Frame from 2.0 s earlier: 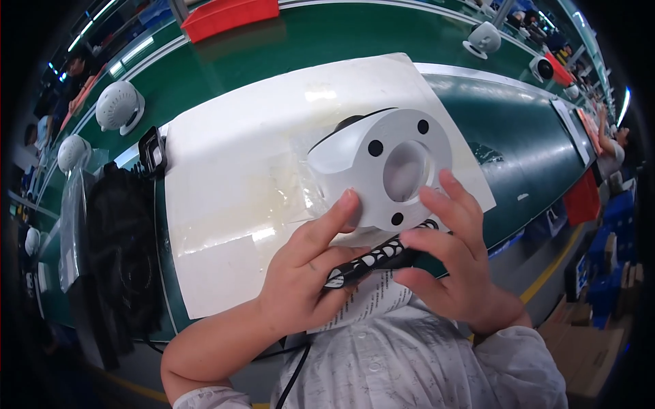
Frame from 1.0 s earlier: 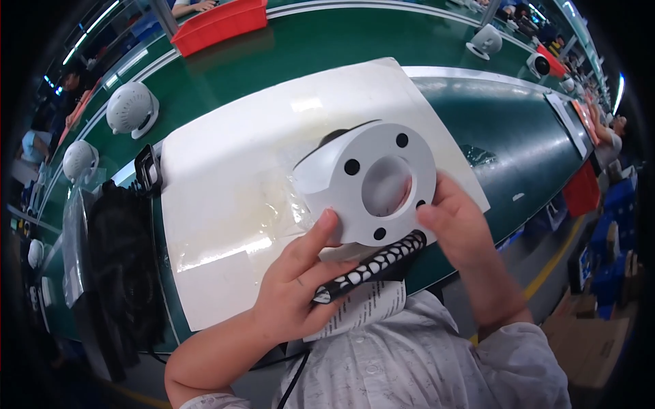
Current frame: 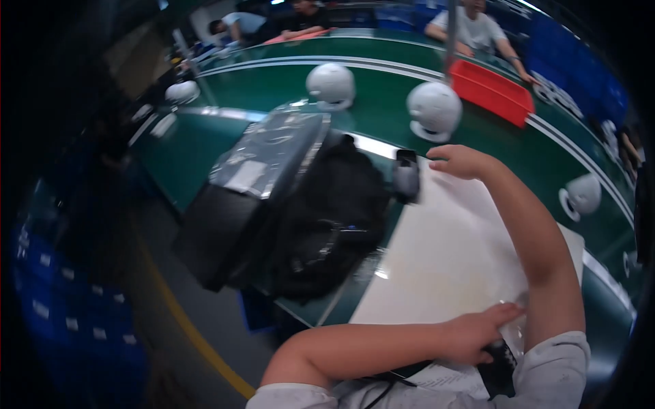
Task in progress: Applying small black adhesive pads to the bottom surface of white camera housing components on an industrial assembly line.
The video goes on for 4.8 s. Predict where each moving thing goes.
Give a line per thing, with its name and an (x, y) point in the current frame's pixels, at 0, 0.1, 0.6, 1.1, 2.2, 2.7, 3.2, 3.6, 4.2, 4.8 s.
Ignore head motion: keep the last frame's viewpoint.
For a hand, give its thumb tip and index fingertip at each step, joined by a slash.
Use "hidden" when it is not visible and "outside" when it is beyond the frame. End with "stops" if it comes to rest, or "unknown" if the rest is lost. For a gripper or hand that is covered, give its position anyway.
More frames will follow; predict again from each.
white camera housing: (433, 109) (433, 109) (468, 118) (487, 120) (512, 141) (545, 174) (549, 319) stops
sheet of black adhesive pads: (497, 366) (490, 371) (492, 363) (494, 361) (491, 363) (499, 363) (511, 368) (513, 374) (506, 370) (512, 371)
left hand: (484, 361)/(488, 349) (491, 362)/(506, 342) (486, 355)/(510, 325) (484, 358)/(485, 347) (479, 359)/(485, 349) (486, 356)/(492, 347) (492, 370)/(498, 365) (498, 376)/(514, 357) (484, 373)/(486, 366) (485, 373)/(488, 370)
right hand: (431, 165)/(431, 158) (412, 145)/(417, 131) (456, 158)/(454, 144) (463, 159)/(469, 145) (474, 171)/(483, 163) (565, 165)/(561, 166) (582, 330)/(600, 308) (518, 387)/(543, 371) (531, 379)/(540, 377) (512, 398)/(531, 399)

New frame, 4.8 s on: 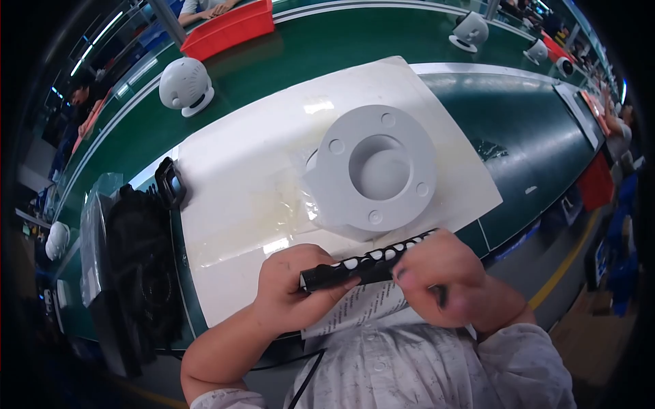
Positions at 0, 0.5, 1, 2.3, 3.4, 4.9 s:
white camera housing: (372, 171) (377, 174) (375, 177) (372, 176) (376, 178) (420, 25)
sheet of black adhesive pads: (366, 266) (375, 265) stops
left hand: (348, 283)/(339, 281) (346, 275)/(353, 260) (347, 281)/(361, 266) (349, 280)/(360, 264) (357, 276)/(348, 262) (356, 287)/(360, 261)
right hand: (398, 297)/(405, 298) (410, 125)/(405, 29) (434, 154)/(442, 78) (404, 224)/(412, 219) (457, 194)/(456, 189) (411, 55)/(412, 49)

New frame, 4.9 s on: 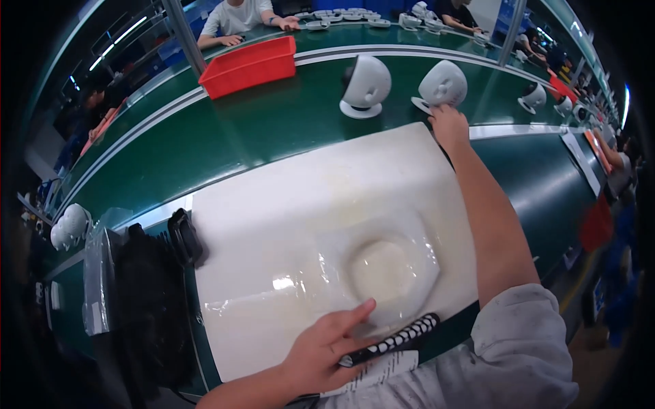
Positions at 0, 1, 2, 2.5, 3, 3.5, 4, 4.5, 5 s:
white camera housing: (442, 87) (540, 115) stops
white camera housing: (365, 86) (386, 123) (396, 264) stops
sheet of black adhesive pads: (390, 343) (364, 324) (365, 318) (364, 321) (364, 326) (365, 325) (362, 327) (361, 326) (364, 333)
left hand: (367, 357)/(374, 339) (340, 336)/(343, 322) (338, 325)/(333, 307) (346, 337)/(342, 320) (347, 344)/(344, 329) (349, 344)/(345, 322) (345, 335)/(337, 327) (347, 333)/(336, 331) (350, 337)/(339, 335)
right hand: (429, 116)/(430, 109) (394, 129)/(406, 113) (392, 330)/(395, 298) (393, 324)/(394, 303) (394, 326)/(392, 309) (396, 326)/(393, 307) (386, 335)/(389, 319) (388, 326)/(389, 314) (388, 335)/(388, 326)

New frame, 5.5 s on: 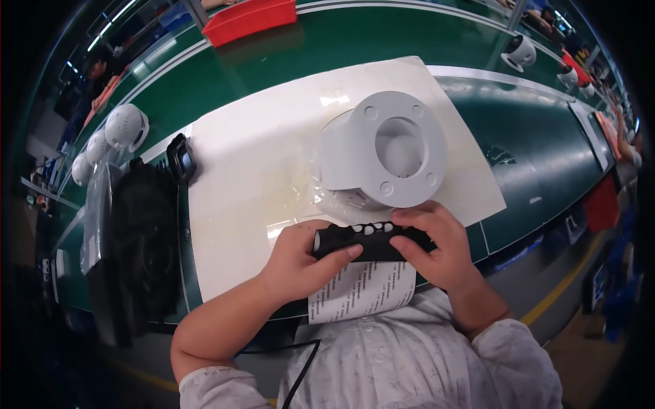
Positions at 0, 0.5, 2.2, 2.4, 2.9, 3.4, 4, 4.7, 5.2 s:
white camera housing: (384, 151) (384, 151) (384, 151) (384, 151) (380, 155) (364, 156) (336, 160) (330, 152) (309, 156)
sheet of black adhesive pads: (372, 243) (369, 248) (371, 286) (382, 259) (377, 251) (372, 252) (370, 255) (365, 248) (360, 247)
left hand: (356, 253)/(343, 252) (360, 259)/(351, 252) (342, 281)/(349, 263) (349, 274)/(358, 254) (348, 263)/(355, 247) (341, 264)/(345, 253) (340, 269)/(346, 254) (336, 263)/(339, 249) (340, 261)/(333, 250)
right hand: (395, 243)/(396, 223) (388, 248)/(393, 240) (358, 288)/(346, 259) (443, 173)/(523, 94) (436, 119)/(450, 37) (404, 115)/(419, 13) (394, 134)/(372, 59) (394, 193)/(397, 192) (389, 196)/(398, 195)

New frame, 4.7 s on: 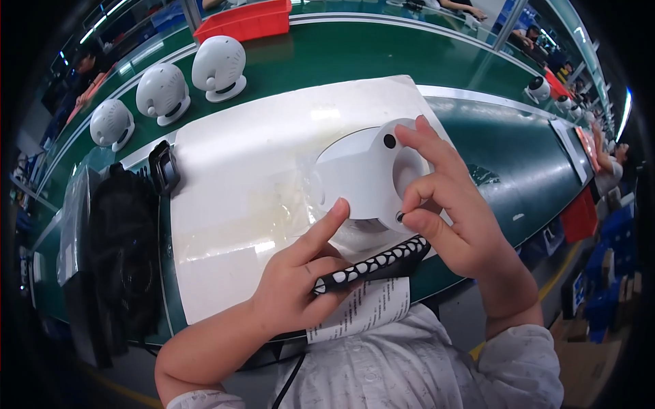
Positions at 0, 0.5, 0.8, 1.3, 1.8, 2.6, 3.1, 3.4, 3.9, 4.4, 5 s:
white camera housing: (374, 176) (357, 183) (347, 190) (331, 186) (271, 194) (301, 43) (261, 41) stops
white camera housing: (219, 67) (219, 67) (219, 67) (219, 67) (219, 67) (219, 67) (245, 64) (251, 58) (374, 102) (421, 105) (421, 105)
white camera housing: (162, 92) (162, 92) (162, 92) (162, 92) (162, 92) (162, 92) (162, 92) (162, 92) (162, 92) (162, 92) (234, 65)
sheet of black adhesive pads: (374, 268) (371, 267) (362, 271) (336, 276) (314, 272) (283, 273) (260, 274) (251, 267) (242, 258) (244, 258) (253, 261)
left hand: (343, 283)/(348, 269) (350, 281)/(344, 270) (347, 282)/(337, 274) (334, 289)/(319, 278) (296, 288)/(273, 282) (267, 285)/(268, 261) (244, 285)/(244, 254) (236, 276)/(235, 237) (226, 266)/(228, 254) (228, 267)/(228, 258) (237, 271)/(240, 259)
right hand: (412, 215)/(415, 214) (409, 218)/(416, 217) (407, 241)/(403, 224) (366, 279)/(362, 277) (384, 230)/(379, 211) (348, 81)/(343, 73) (253, 109)/(259, 100) (279, 87)/(275, 80) (379, 144)/(377, 134) (269, 128)/(270, 126) (249, 106)/(258, 88)

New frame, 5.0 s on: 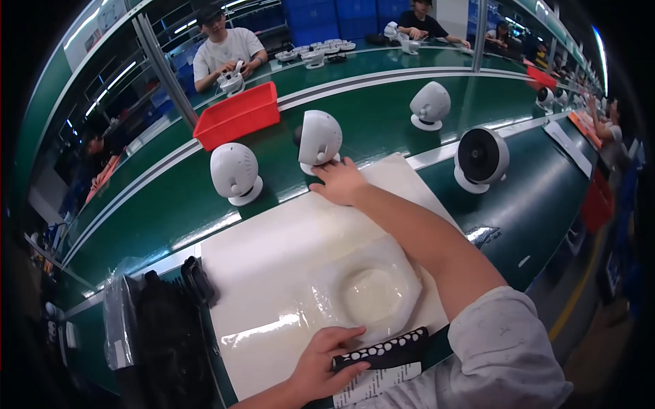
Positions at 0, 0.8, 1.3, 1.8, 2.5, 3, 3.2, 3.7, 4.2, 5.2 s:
white camera housing: (319, 141) (439, 158) (444, 155) stops
white camera housing: (235, 173) (235, 173) (235, 173) (289, 142) (389, 287) stops
sheet of black adhesive pads: (382, 352) (378, 347) (382, 349) (376, 351) (371, 338) (383, 347) (389, 352) (383, 344) (388, 346) (381, 339)
left hand: (365, 367)/(364, 354) (360, 361)/(357, 354) (364, 363)/(362, 352) (358, 365)/(354, 336) (351, 353)/(345, 344) (358, 361)/(359, 350) (365, 362)/(359, 344) (367, 367)/(360, 339) (370, 362)/(372, 342) (362, 352)/(359, 349)
right hand: (312, 188)/(314, 168) (425, 205)/(430, 187) (298, 207)/(295, 192) (296, 182)/(292, 172) (472, 254)/(464, 223) (441, 322)/(440, 303) (413, 354)/(418, 310) (412, 341)/(410, 323) (414, 345)/(415, 328) (417, 326)/(422, 302)

